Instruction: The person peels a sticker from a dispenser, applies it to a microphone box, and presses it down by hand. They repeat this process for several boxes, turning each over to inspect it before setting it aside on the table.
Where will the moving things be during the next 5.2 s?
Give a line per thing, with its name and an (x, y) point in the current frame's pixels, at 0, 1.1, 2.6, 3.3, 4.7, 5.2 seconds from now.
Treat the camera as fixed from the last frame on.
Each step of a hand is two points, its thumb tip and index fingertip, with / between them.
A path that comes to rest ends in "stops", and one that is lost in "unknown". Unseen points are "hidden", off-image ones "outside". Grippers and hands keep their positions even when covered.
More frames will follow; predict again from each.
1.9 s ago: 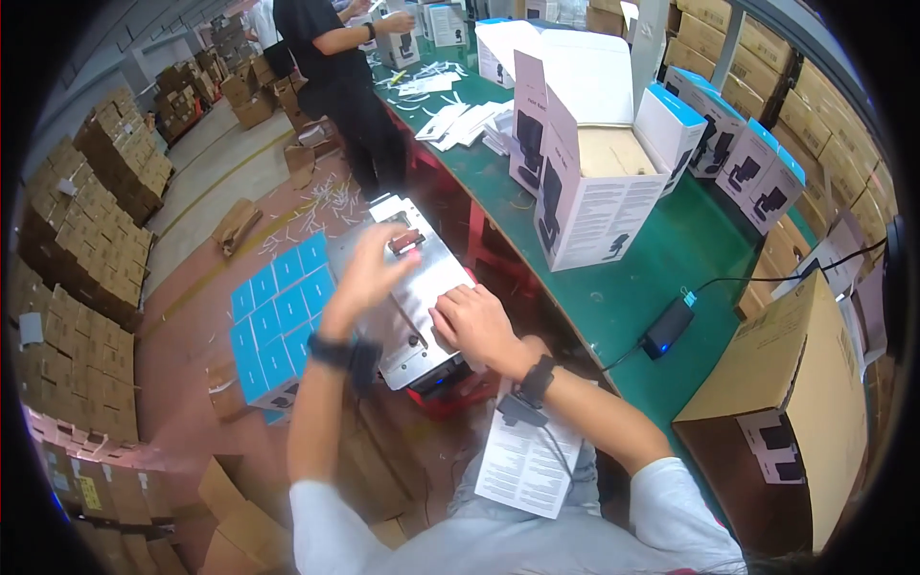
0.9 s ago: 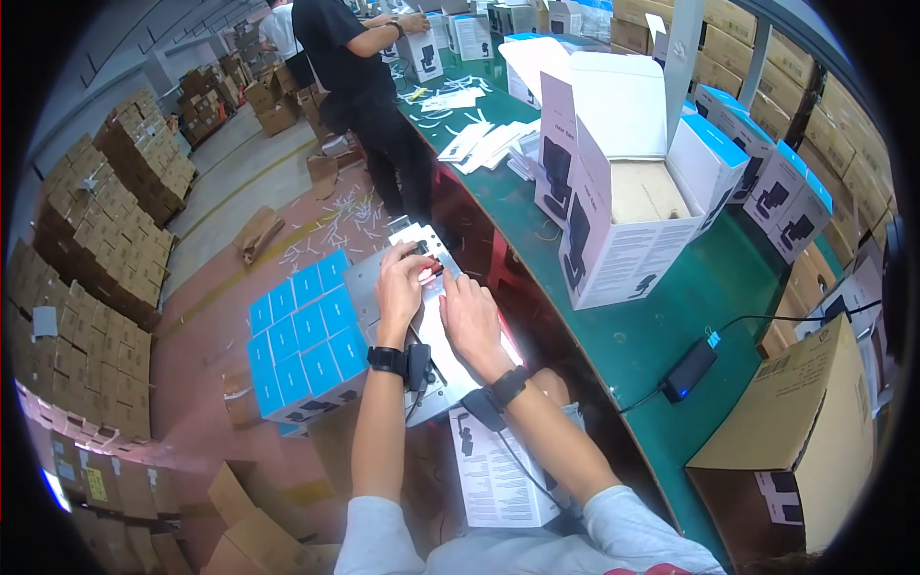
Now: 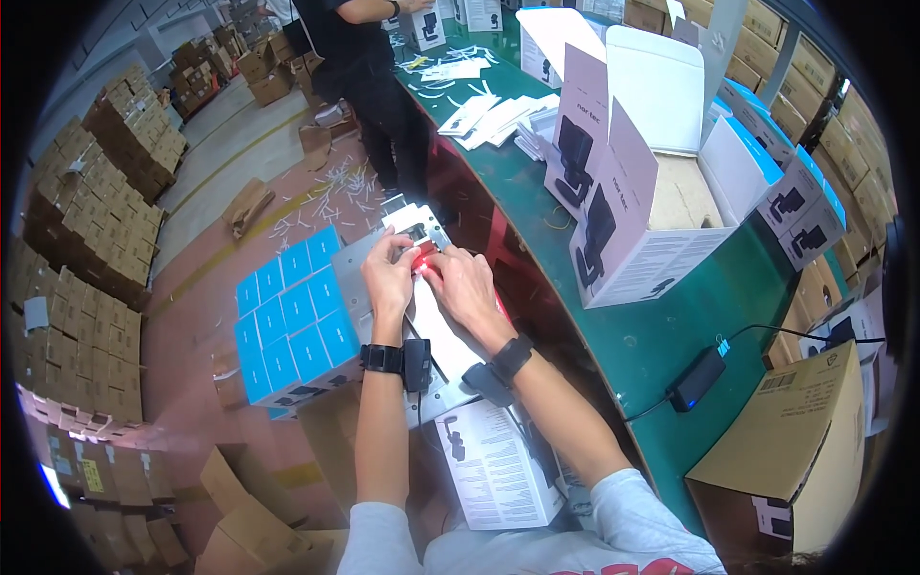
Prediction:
small crumpled clear sticker: (427, 263) (509, 264) (487, 268) (520, 305) (437, 474) (437, 472)
left hand: (413, 251)/(409, 242) (415, 248)/(409, 243) (419, 252)/(412, 239) (400, 240)/(402, 232) (434, 491)/(427, 468) (429, 489)/(426, 467)
right hand: (425, 271)/(433, 262) (523, 277)/(522, 271) (494, 274)/(498, 270) (527, 310)/(532, 297) (451, 484)/(441, 471) (451, 479)/(443, 471)

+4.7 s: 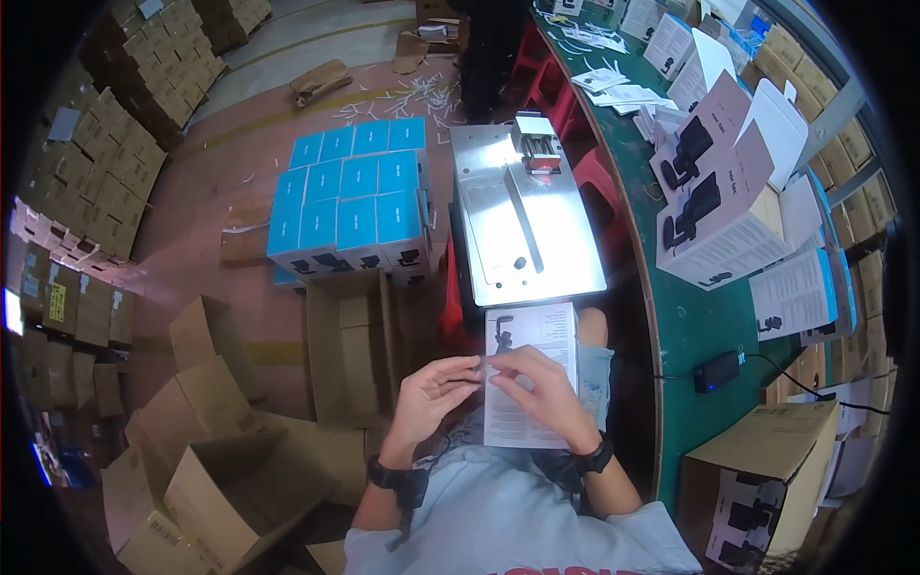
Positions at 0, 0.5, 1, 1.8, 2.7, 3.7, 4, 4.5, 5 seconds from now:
white and blue microphone box: (530, 367) (530, 367) (530, 367) (530, 367) (530, 367) (469, 379) (457, 373) (473, 368) (503, 365)
small clear seal sticker: hidden hidden hidden hidden hidden hidden (537, 176) (585, 210) (547, 342)
left hand: (469, 388)/(471, 360) (464, 384)/(469, 359) (457, 384)/(460, 362) (467, 387)/(469, 369) (436, 371)/(429, 362) (438, 424)/(418, 371) (430, 417)/(404, 368) (451, 418)/(420, 361) (485, 425)/(433, 343)
right hand: (498, 381)/(493, 364) (499, 376)/(494, 365) (497, 382)/(494, 372) (485, 374)/(482, 367) (542, 381)/(545, 346) (562, 191)/(566, 177) (543, 178)/(549, 168) (587, 217)/(587, 211) (565, 367)/(561, 340)

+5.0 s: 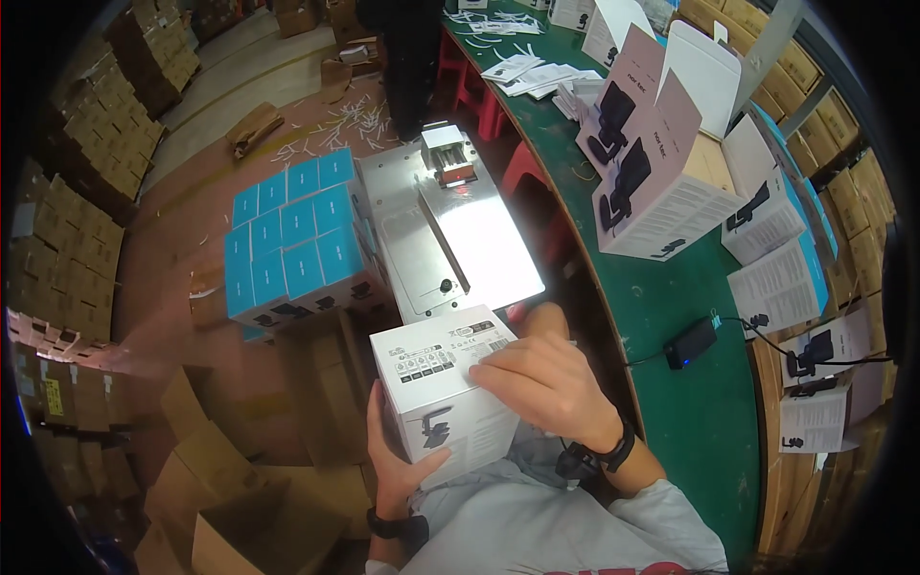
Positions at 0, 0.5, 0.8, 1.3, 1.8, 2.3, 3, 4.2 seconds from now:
white and blue microphone box: (448, 392) (464, 400) (471, 397) (610, 339) (540, 293) (480, 198) (674, 452) outside
small clear seal sticker: (471, 371) (487, 391) hidden hidden hidden hidden hidden hidden
left hand: (446, 452)/(379, 382) (453, 454)/(391, 382) (460, 446)/(398, 374) (554, 373)/(581, 372) (511, 367)/(512, 341) (476, 363)/(468, 343) (577, 488)/(607, 435) (802, 299)/(805, 247)
right hand: (500, 390)/(484, 368) (520, 412)/(496, 391) (500, 431)/(494, 391) (741, 378)/(711, 277) (592, 360)/(596, 284) (474, 206)/(471, 155) (617, 525)/(672, 502) (757, 402)/(767, 391)

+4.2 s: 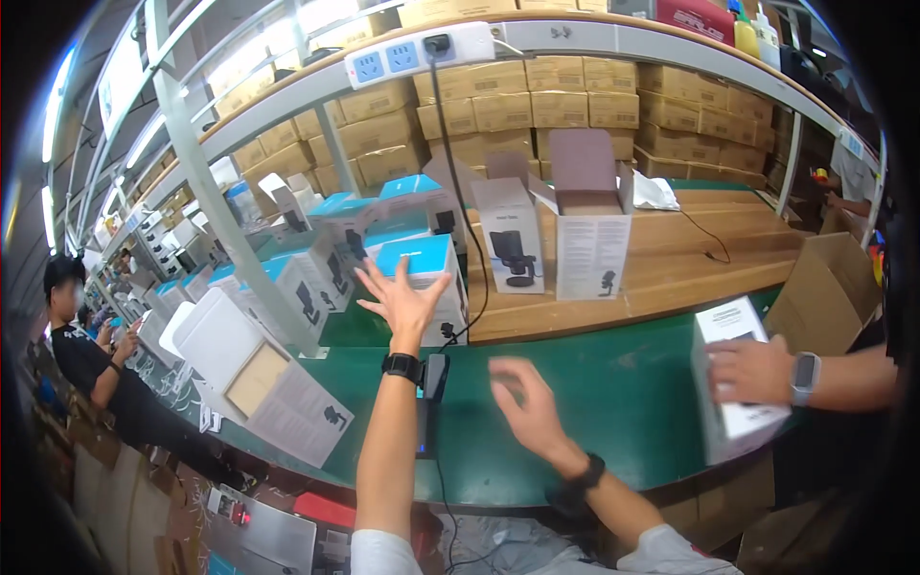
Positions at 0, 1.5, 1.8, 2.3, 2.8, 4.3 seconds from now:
white and blue microphone box: (425, 287) (316, 524) (250, 514) (364, 528) (342, 521) (644, 379)
left hand: (446, 278)/(399, 260) (332, 566)/(343, 532) (342, 560)/(342, 533) (340, 537)/(353, 506) (342, 555)/(360, 522) (625, 413)/(611, 373)
right hand: (497, 386)/(495, 368) (372, 567)/(309, 566) (301, 545)/(250, 539) (385, 543)/(340, 483) (296, 545)/(267, 507) (669, 362)/(686, 317)

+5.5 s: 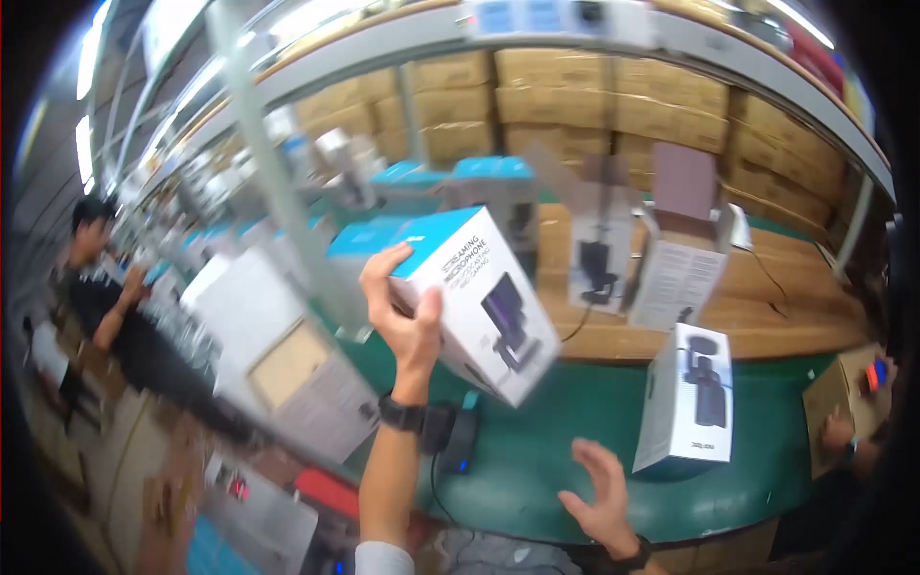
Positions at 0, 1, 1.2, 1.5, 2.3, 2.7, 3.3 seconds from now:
white and blue microphone box: (471, 305) (252, 499) (274, 495) (361, 507) (256, 497) (331, 519) (641, 432)
left hand: (439, 287)/(405, 251) (336, 574)/(337, 545) (329, 545)/(334, 516) (348, 540)/(359, 507) outside/(332, 536) outside/(352, 544) (585, 425)/(571, 384)
right hand: (560, 497)/(583, 449) (302, 525)/(250, 523) (319, 528)/(267, 527) outside/(374, 523) (241, 517)/(214, 494) (312, 572)/(270, 529) (681, 489)/(714, 416)

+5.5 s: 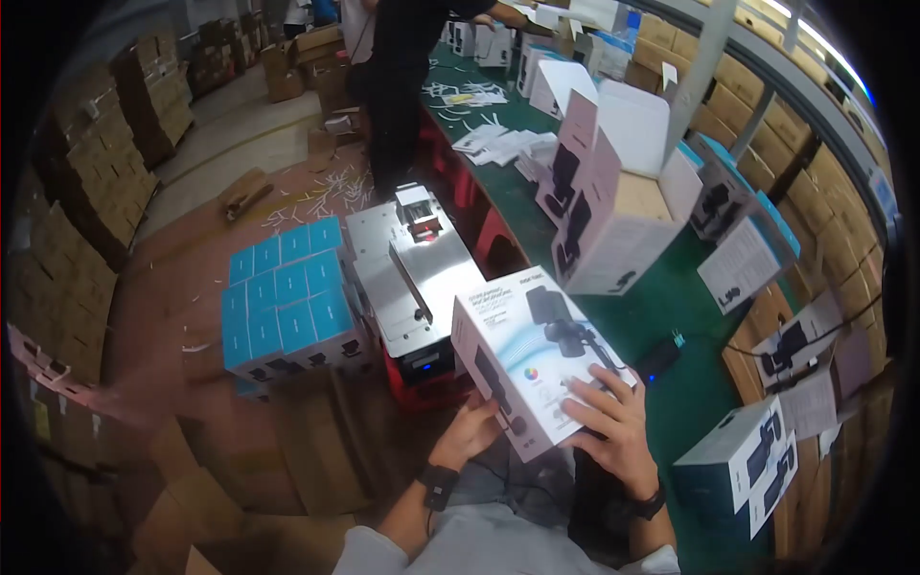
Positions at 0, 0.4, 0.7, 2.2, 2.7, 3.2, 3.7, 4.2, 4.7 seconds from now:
white and blue microphone box: (539, 359) (547, 345) (483, 294) (470, 305) (496, 346) (648, 459) (730, 414) (736, 501) (736, 501)
left hand: (497, 404)/(508, 375) (502, 399)/(518, 372) (464, 377)/(484, 357) (440, 379)/(465, 365) (442, 369)/(490, 359) (561, 470)/(576, 429) (714, 400)/(724, 380) (746, 370)/(739, 370) (765, 293)/(768, 263)
right hand: (572, 443)/(569, 414) (577, 430)/(570, 407) (526, 360)/(506, 336) (451, 308)/(433, 265) (474, 376)/(463, 323) (606, 539)/(633, 526) (685, 500)/(711, 465) (669, 474)/(670, 467) (651, 455)/(648, 450)

